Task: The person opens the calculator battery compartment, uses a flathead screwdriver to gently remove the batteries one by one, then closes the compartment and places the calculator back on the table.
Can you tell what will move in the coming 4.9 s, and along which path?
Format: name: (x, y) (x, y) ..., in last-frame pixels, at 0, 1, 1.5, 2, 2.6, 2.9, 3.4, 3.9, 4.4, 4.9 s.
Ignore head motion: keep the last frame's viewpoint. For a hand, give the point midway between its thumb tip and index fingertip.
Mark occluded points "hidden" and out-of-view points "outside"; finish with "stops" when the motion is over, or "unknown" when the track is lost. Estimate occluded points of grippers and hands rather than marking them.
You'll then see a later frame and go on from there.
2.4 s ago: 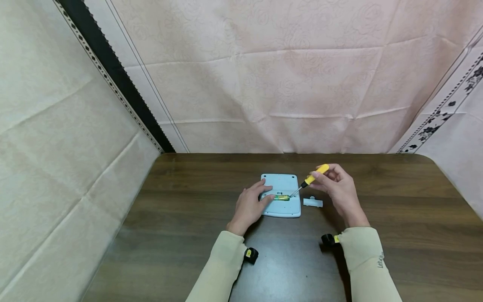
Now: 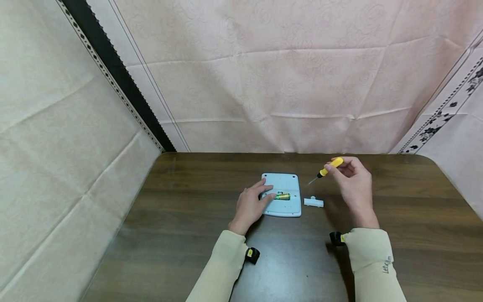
yellow-handled screwdriver: (324, 173) (337, 173) (343, 173) (346, 178) (343, 186) (342, 188) stops
right hand: (328, 165) (344, 167) (350, 169) (350, 177) (347, 188) (344, 191) (341, 192) (341, 193) (340, 192) (332, 182)

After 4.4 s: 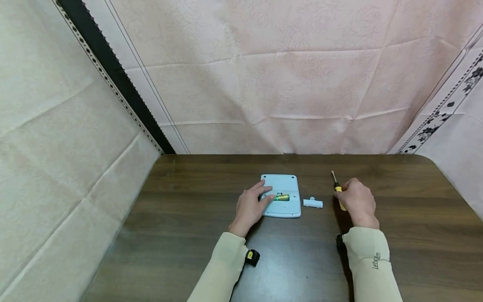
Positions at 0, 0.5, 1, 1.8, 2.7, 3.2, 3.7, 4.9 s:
green and gold battery: (281, 198) (281, 198) (281, 198) (281, 198) (281, 197) (281, 197) (281, 196) (294, 177)
right hand: (339, 192) (331, 183) (309, 183) (285, 191) (279, 198) (278, 198) (279, 195) (293, 177)

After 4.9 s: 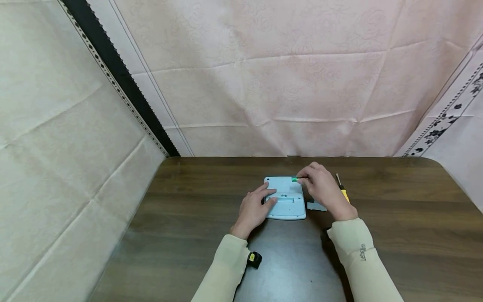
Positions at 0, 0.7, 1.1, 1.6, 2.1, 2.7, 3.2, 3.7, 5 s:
green and gold battery: (298, 180) (304, 175) (305, 172) (309, 174) (310, 180) stops
right hand: (297, 180) (303, 174) (306, 172) (309, 175) (310, 179) stops

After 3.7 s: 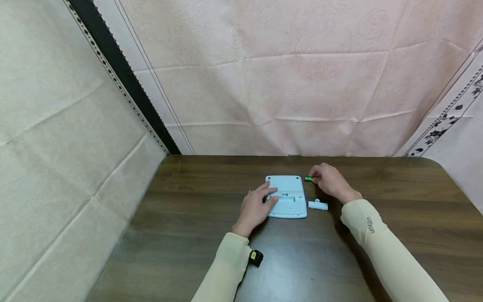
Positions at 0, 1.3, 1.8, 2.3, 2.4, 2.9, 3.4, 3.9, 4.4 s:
right hand: (310, 180) (310, 181) (309, 184) (309, 184) (309, 185) (309, 187) (310, 187) (309, 193) (309, 201)

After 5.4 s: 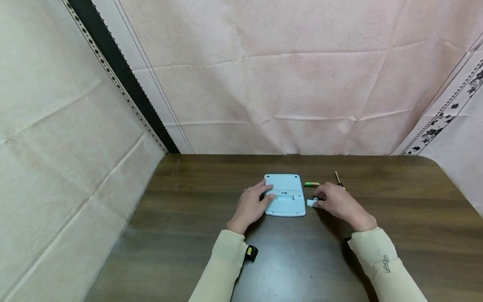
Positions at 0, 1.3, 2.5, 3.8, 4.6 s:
light blue battery cover: (315, 203) (317, 201) (302, 193) (291, 193) (285, 195)
right hand: (312, 203) (317, 196) (300, 188) (290, 188) (283, 190)

